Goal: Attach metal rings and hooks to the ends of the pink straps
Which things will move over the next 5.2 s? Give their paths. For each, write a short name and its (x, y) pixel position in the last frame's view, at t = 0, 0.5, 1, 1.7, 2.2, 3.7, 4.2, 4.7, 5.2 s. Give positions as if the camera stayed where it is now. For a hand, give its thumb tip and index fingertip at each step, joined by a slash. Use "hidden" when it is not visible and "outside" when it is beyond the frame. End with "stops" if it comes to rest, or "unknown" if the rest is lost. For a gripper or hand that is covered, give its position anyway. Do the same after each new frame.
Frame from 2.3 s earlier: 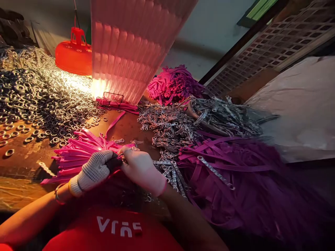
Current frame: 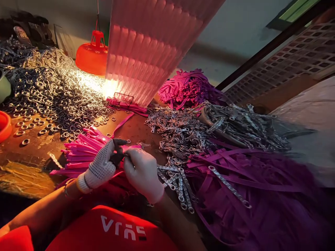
single pink strap: (122, 122) (120, 126) (123, 138) (131, 169) (121, 177) hidden hidden hidden hidden
small metal hook: (125, 155) (136, 153) (143, 151) (138, 162) (128, 169) hidden hidden hidden hidden
left hand: (124, 154)/(125, 144) (140, 118)/(138, 118) unknown
right hand: (127, 158)/(123, 160) (143, 153)/(140, 147) (145, 153)/(141, 145) (143, 163)/(139, 155) (133, 175)/(128, 163) (108, 145)/(111, 137) (89, 126)/(93, 116) (78, 109)/(84, 108) (60, 134)/(59, 133)

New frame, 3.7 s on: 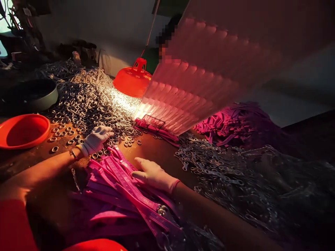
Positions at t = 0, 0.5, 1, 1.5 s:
left hand: (107, 142)/(114, 136) (104, 141)/(106, 129) unknown
right hand: (131, 173)/(135, 161) (113, 140)/(118, 130) (107, 122)/(113, 122) (85, 144)/(84, 143)

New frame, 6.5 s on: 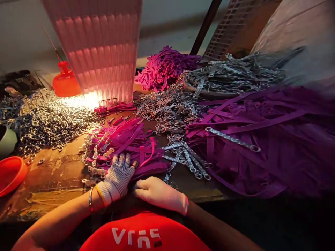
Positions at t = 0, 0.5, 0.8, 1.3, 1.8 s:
bundle of pink straps with metal fittings: (126, 146) (120, 154) (117, 146) (119, 151) (115, 139)
left hand: (130, 182)/(136, 162) (126, 185)/(135, 171) (122, 186)/(129, 173) (112, 175)/(120, 158) (111, 164)/(114, 155)
right hand: (134, 191)/(136, 198) (112, 148)/(108, 137) (120, 167)/(110, 161) (117, 154)/(115, 140) (95, 142)/(96, 134)

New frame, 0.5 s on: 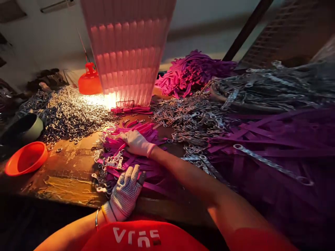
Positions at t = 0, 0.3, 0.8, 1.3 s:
bundle of pink straps with metal fittings: (131, 155) (129, 146) (130, 152) (128, 139)
left hand: (133, 187)/(144, 174) (129, 186)/(138, 175) (120, 174)/(130, 159) (120, 163)/(125, 154)
right hand: (124, 148)/(121, 136) (130, 168)/(120, 160) (128, 154)/(128, 141) (108, 139)/(110, 131)

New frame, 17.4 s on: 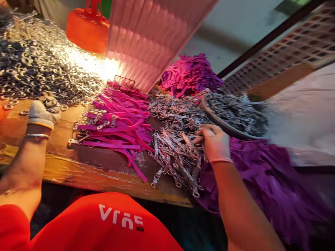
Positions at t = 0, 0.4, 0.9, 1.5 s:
handful of metal rings: (51, 104) (61, 121) (81, 149) (51, 104)
left hand: (45, 94)/(46, 95) (61, 113)/(61, 109) (84, 136)/(87, 134) (53, 95)/(54, 95)
right hand: (201, 126)/(197, 124) (112, 161)/(107, 160) (110, 142)/(106, 140) (114, 163)/(107, 160)

